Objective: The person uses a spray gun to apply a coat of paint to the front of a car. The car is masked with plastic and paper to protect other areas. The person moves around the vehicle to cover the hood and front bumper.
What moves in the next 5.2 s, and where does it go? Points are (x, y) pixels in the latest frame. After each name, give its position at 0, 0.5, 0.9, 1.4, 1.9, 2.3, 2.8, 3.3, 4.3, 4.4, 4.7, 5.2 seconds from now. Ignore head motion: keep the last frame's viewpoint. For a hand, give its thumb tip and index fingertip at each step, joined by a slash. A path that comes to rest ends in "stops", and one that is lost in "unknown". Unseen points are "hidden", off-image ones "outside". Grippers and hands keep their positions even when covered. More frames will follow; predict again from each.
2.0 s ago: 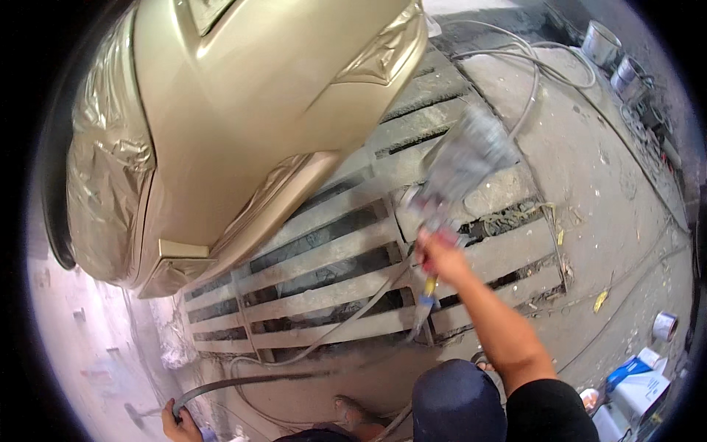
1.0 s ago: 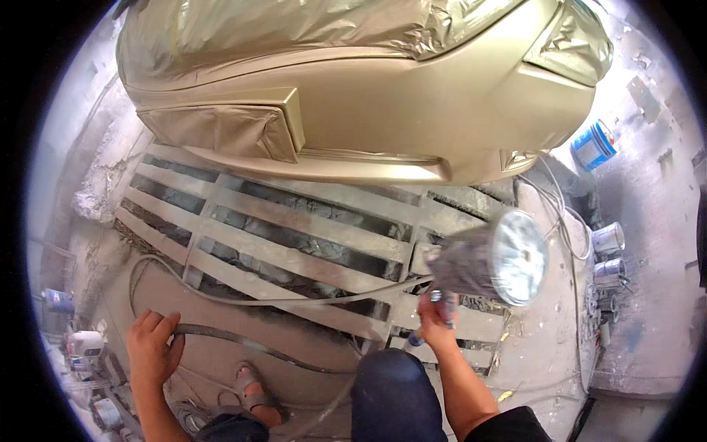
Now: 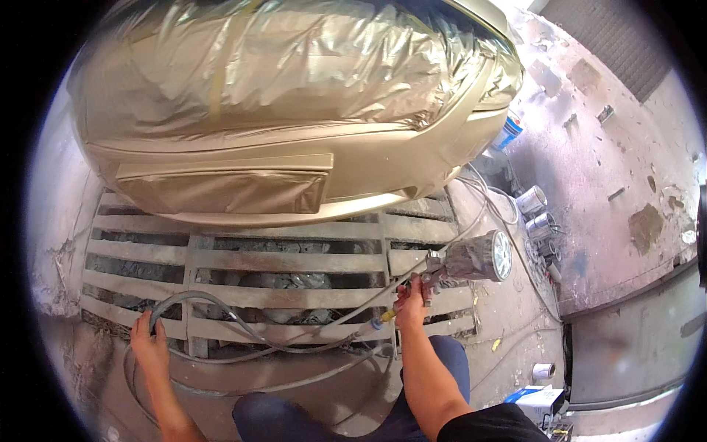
paint spray gun with metal cup: (455, 265) (373, 301) (439, 257) (436, 247) (287, 241) (448, 241) (278, 260) (250, 298) (364, 258) (375, 257) (461, 268) (337, 261)
long grey air hose: (201, 295) (200, 326) (213, 318) (195, 317) (150, 349) (191, 316) (177, 348) (202, 357) (194, 401) (199, 399) (243, 364) (200, 415)
left hand: (154, 324)/(147, 311) (164, 342)/(155, 329) (175, 336)/(167, 323) (161, 339)/(152, 327) (115, 374)/(107, 364) (157, 342)/(150, 329) (154, 366)/(146, 355) (182, 374)/(176, 364) outside/(152, 436) outside/(158, 435) (210, 406)/(201, 394) outside
right hand: (418, 277)/(412, 279) (343, 314)/(342, 314) (401, 279)/(403, 282) (397, 278)/(395, 286) (265, 302)/(267, 306) (408, 270)/(405, 279) (283, 310)/(286, 296) (293, 324)/(287, 298) (344, 295)/(340, 299) (353, 293)/(349, 297) (439, 281)/(434, 279) (330, 298)/(324, 305)

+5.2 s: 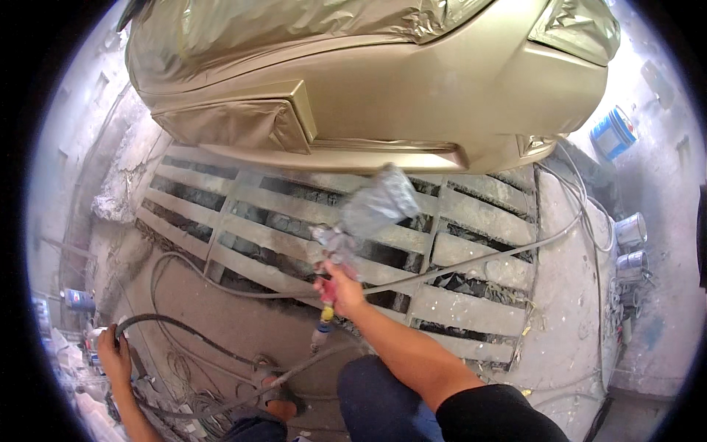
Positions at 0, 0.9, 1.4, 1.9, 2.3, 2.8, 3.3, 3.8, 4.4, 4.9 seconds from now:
paint spray gun with metal cup: (353, 223) (545, 321) (624, 376) hidden hidden hidden hidden hidden hidden hidden
long grey air hose: (166, 319) (257, 269) (283, 279) outside outside (579, 426) (645, 363) (622, 320) (651, 273) (657, 309)
left hand: (117, 339)/(112, 326) (185, 272)/(184, 259) (191, 292)/(185, 286) unknown
right hand: (328, 262)/(323, 268) (510, 322)/(512, 311) (594, 370)/(585, 353) unknown

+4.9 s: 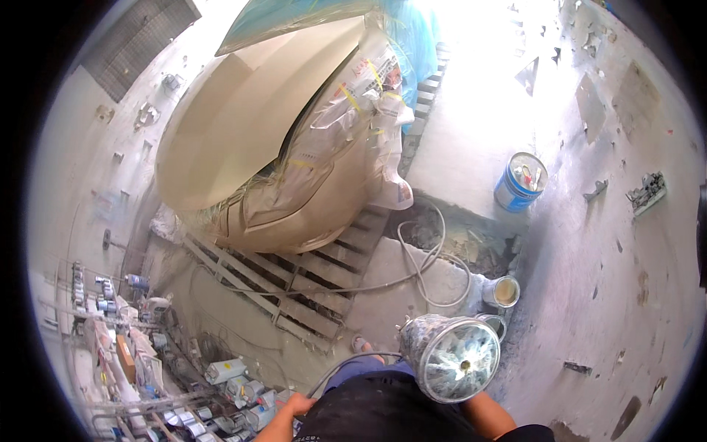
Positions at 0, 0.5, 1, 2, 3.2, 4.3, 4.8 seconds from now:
paint spray gun with metal cup: (442, 351) (436, 355) (515, 310) (533, 178) (526, 191) (464, 191) (358, 255)
long grey air hose: (353, 357) (346, 363) (375, 334) (419, 318) (424, 309) (398, 341) (319, 381)
left hand: (317, 402)/(308, 405) (317, 404)/(307, 404) (325, 384)/(322, 386) (394, 380)/(383, 384) (415, 352)/(408, 358) (381, 395)/(377, 394) (295, 412)/(297, 417)
right hand: (431, 344)/(428, 338) (438, 343)/(436, 340) (472, 315)/(471, 315) (501, 194)/(504, 196) (502, 211)/(506, 214) (438, 237)/(443, 237) (337, 296)/(344, 296)

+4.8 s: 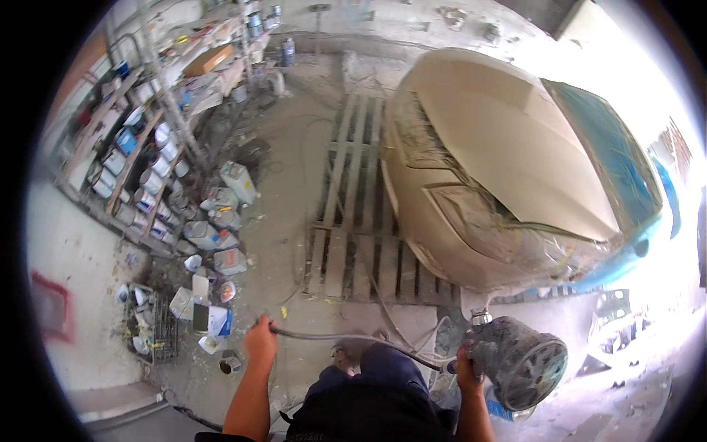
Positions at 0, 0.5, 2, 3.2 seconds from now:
paint spray gun with metal cup: (506, 358) (462, 262) (349, 99) (344, 29)
long grey air hose: (326, 337) (277, 247) (293, 6) outside
left hand: (272, 323)/(267, 325) (253, 217)/(244, 214) (284, 14)/(283, 10) outside
right hand: (460, 350)/(459, 354) (411, 274)/(412, 279) (327, 99)/(327, 103) (338, 37)/(336, 37)

